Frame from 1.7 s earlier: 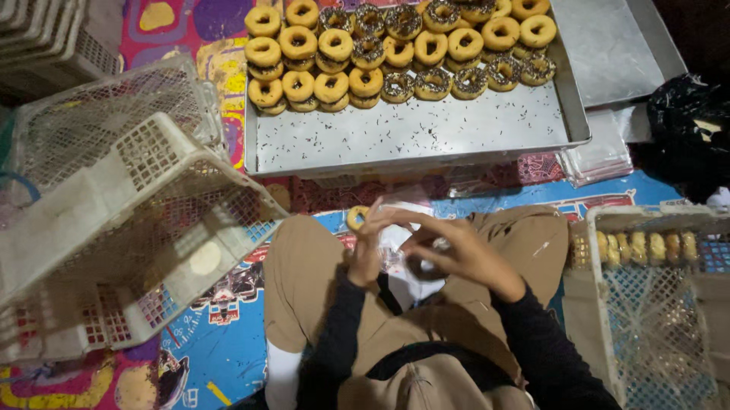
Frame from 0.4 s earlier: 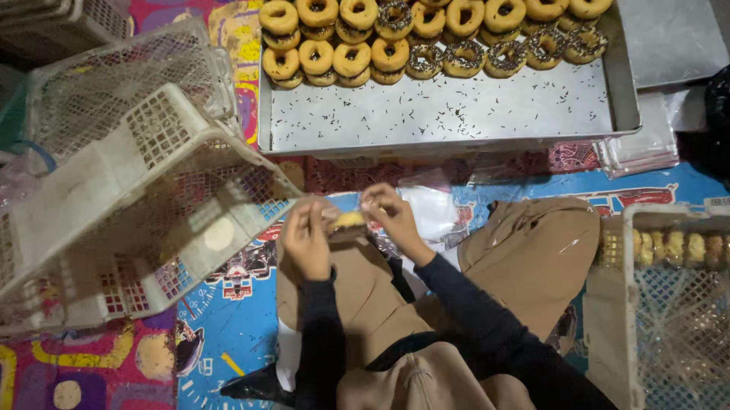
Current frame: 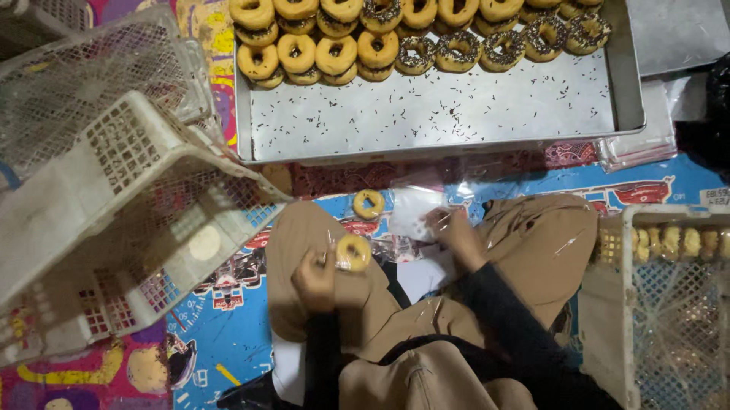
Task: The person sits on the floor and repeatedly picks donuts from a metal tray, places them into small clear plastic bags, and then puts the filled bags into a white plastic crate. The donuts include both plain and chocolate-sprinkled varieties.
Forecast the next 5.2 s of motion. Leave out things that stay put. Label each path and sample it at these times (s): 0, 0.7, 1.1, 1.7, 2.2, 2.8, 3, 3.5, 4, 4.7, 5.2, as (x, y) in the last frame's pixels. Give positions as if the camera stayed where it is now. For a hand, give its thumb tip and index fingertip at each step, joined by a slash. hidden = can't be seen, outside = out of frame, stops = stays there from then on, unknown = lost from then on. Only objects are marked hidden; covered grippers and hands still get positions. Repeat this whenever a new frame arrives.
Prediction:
bagged chocolate-sprinkled donut: (352, 252) (364, 204) stops
chocolate-sprinkled donut: (381, 11) (381, 11) (381, 11) (381, 11) (381, 11) (381, 11) (381, 11) (389, 47) (345, 174) (457, 267) (348, 280)
small clear plastic bag: (420, 214) (471, 179) (436, 201) (413, 262) (416, 249) (458, 179) (343, 164) (322, 133) (343, 177) (452, 268) (355, 280)
left hand: (335, 250)/(327, 260) (458, 212)/(437, 189) (402, 216)/(414, 189) (403, 251)/(428, 249) (406, 235)/(422, 245) (476, 232)/(454, 187) (305, 153)/(315, 140) (282, 134)/(295, 126) (336, 178)/(312, 137) (445, 287)/(436, 278) (341, 289)/(339, 280)
right hand: (433, 224)/(435, 228) (496, 194)/(492, 193) (446, 248)/(454, 240) (435, 288)/(425, 278) (426, 271)/(419, 256) (411, 189)/(432, 141) (372, 142)/(369, 120) (388, 72)/(426, 0) (384, 200)/(416, 134) (492, 268)/(482, 245) (476, 221)/(468, 189)

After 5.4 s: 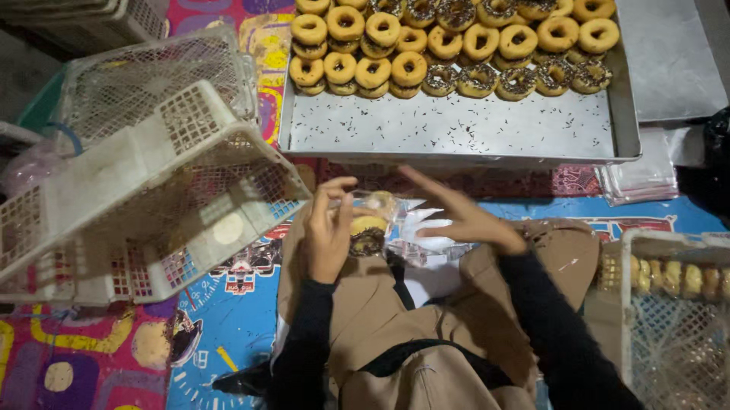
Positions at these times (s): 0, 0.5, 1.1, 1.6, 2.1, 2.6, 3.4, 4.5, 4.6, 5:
metal tray of donuts: (457, 71) (457, 71) (457, 71) (457, 71) (457, 71) (457, 71) (454, 76) (509, 114) (507, 105) (448, 117)
empty white plastic crate with red marking: (148, 205) (148, 205) (148, 205) (148, 205) (148, 205) (123, 222) (128, 276) stops
bagged donut: hidden hidden (376, 218) (686, 309) (632, 313) hidden hidden hidden hidden hidden
bagged chocolate-sprinkled donut: (381, 205) (381, 205) (379, 212) (706, 307) (632, 305) hidden hidden hidden hidden hidden
chocolate-sprinkled donut: (366, 235) (356, 248) (381, 207) (729, 308) hidden hidden hidden hidden hidden hidden
small clear plastic bag: (368, 228) (356, 250) hidden hidden hidden hidden hidden hidden hidden hidden
left hand: (350, 197)/(350, 195) (344, 251)/(337, 253) (377, 199)/(378, 198) (516, 243)/(526, 230) (322, 168)/(292, 161) (205, 201)/(154, 177) (283, 131)/(274, 132) (406, 118)/(398, 121) (400, 123)/(396, 127) (398, 184)/(399, 190)
right hand: (425, 228)/(418, 185) (378, 243)/(382, 254) (381, 210)/(410, 204) (660, 300)/(720, 301) (664, 301)/(657, 293) (609, 263)/(612, 252) (525, 165)/(549, 167) (548, 269)/(553, 262) (556, 267)/(559, 257) (601, 167)/(595, 170)

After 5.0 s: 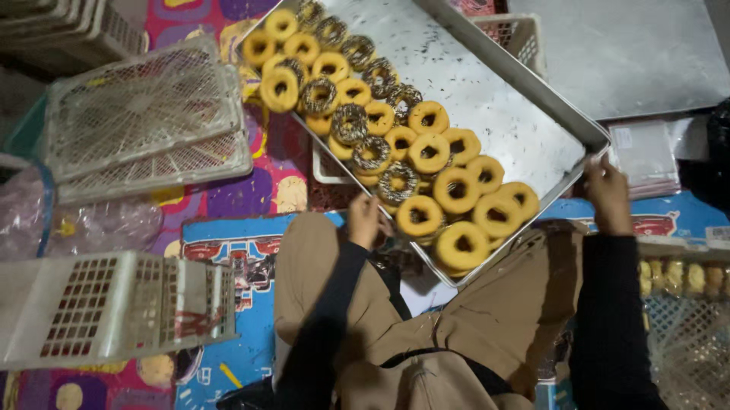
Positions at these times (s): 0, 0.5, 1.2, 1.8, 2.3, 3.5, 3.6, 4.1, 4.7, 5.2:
metal tray of donuts: (420, 128) (409, 83) (409, 87) stops
low white plastic basket: (422, 97) (422, 97) (383, 190) (424, 181) (426, 178) (394, 180) stops
chocolate-sprinkled donut: (279, 89) (279, 89) (279, 89) (279, 89) (279, 89) (279, 89) (279, 89) (279, 89) (321, 143) (358, 227)
small clear plastic bag: hidden hidden hidden hidden hidden (413, 226) (420, 234) (405, 228) (259, 222) (345, 231)
left hand: (378, 197)/(380, 202) (452, 184)/(452, 184) (341, 199)/(344, 198) (294, 191)/(294, 193) (310, 183)/(303, 187) (424, 210)/(422, 210) (426, 210)/(426, 214) (402, 240)/(393, 217) (228, 229)/(244, 214) (304, 227)/(311, 196)
right hand: (592, 165)/(587, 166) (592, 157)/(575, 154) (609, 144)/(592, 142) (603, 146)/(579, 131) (597, 169)/(565, 151) (429, 230)/(425, 228) (432, 234)/(425, 228) (404, 244)/(405, 209) (304, 166)/(303, 127) (346, 255)/(383, 201)

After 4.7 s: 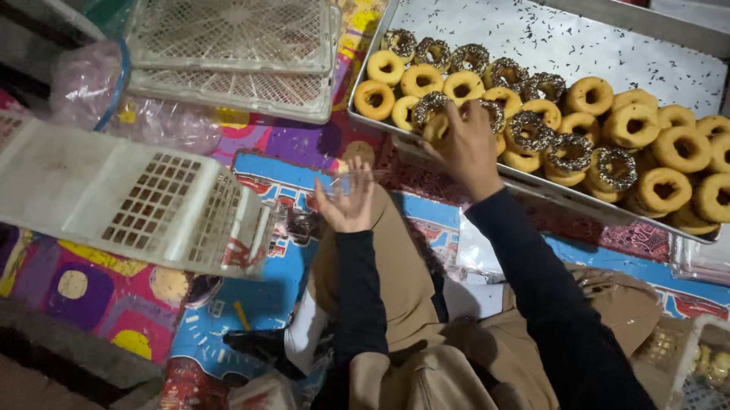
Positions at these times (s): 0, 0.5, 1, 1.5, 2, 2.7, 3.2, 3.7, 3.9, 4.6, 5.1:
chocolate-sprinkled donut: (437, 129) (462, 231) (519, 270) (579, 296) (466, 273) (431, 238) (445, 226) stops
chocolate-sprinkled donut: (430, 109) (430, 109) (430, 109) (430, 109) (430, 109) (430, 109) (430, 109) (430, 109) (436, 124) (437, 208) (521, 289)
small clear plastic bag: (348, 184) (463, 228) (511, 266) (571, 301) (472, 264) (430, 238) (447, 225) (447, 225) (447, 225) hidden hidden
small clear plastic bag: hidden hidden hidden hidden hidden (483, 244) (503, 266) (374, 210) (355, 210) (438, 210) (520, 282)
left hand: (315, 181)/(333, 171) (414, 208)/(432, 181) (477, 231)/(472, 201) (544, 307)/(552, 296) (453, 224)/(453, 211) (414, 229)/(403, 226) (505, 263)/(511, 247) (354, 194)/(363, 184) (323, 199)/(334, 191) (406, 204)/(415, 168) (485, 230)/(506, 218)
right hand: (423, 146)/(444, 107) (458, 253)/(532, 214) (519, 273)/(542, 227) (551, 313)/(559, 300) (525, 277)/(529, 226) (478, 249)/(483, 239) (508, 269)/(501, 255) (419, 197)/(440, 165) (422, 139)/(454, 87) (445, 243)/(502, 185) (518, 281)/(526, 226)

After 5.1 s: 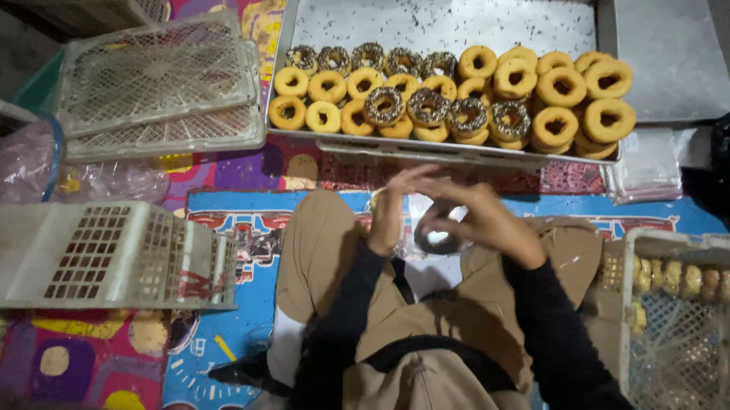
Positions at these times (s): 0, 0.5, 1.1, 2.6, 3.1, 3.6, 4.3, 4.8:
chocolate-sprinkled donut: (438, 231) (465, 222) (377, 222) (392, 202) (385, 203) stops
chocolate-sprinkled donut: (383, 106) (383, 106) (383, 106) (383, 106) (383, 106) (383, 106) (388, 186) (447, 221)
small clear plastic bag: (428, 222) (457, 227) (377, 212) (391, 205) (384, 203) (384, 203) hidden hidden
small clear plastic bag: hidden hidden hidden (439, 214) (476, 204) (322, 187) (385, 183) (437, 216)
left hand: (400, 190)/(415, 175) (444, 230)/(446, 215) (350, 182)/(348, 182) (417, 217)/(407, 199) (477, 245)/(488, 238) (296, 175)/(306, 172) (362, 181)/(373, 151) (406, 192)/(414, 168)
right hand: (432, 225)/(423, 174) (464, 238)/(465, 225) (403, 206)/(407, 198) (435, 227)/(436, 217) (475, 240)/(464, 208) (371, 153)/(373, 122) (386, 203)/(424, 134) (444, 224)/(447, 162)

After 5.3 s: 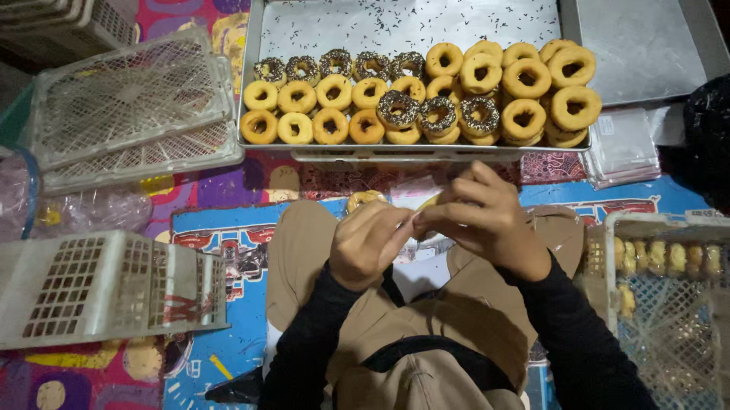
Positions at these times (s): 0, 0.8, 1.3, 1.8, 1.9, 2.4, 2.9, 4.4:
chocolate-sprinkled donut: (365, 203) (365, 203) (382, 209) (396, 214) (436, 216) (668, 295) (681, 279) hidden
chocolate-sprinkled donut: (427, 214) (343, 202) (373, 203) (402, 202) (446, 204) (690, 292) (698, 275) hidden
chocolate-sprinkled donut: (396, 109) (396, 109) (396, 109) (396, 109) (396, 109) (396, 109) (396, 109) (412, 119)
small clear plastic bag: (420, 220) (340, 206) (373, 206) hidden hidden hidden hidden hidden
small clear plastic bag: hidden hidden hidden hidden hidden hidden (441, 202) (333, 192)
left hand: (414, 222)/(409, 211) (319, 211)/(314, 215) (364, 204)/(342, 193) (389, 199)/(381, 187) (426, 212)/(414, 191) (491, 223)/(491, 209) (357, 224)/(367, 217) (303, 191)/(317, 182)
right hand: (432, 226)/(430, 212) (370, 208)/(371, 213) (382, 210)/(394, 215) (401, 211)/(430, 190) (435, 223)/(460, 194) (657, 296)/(716, 291) (578, 236)/(604, 220) (411, 144)/(431, 85)

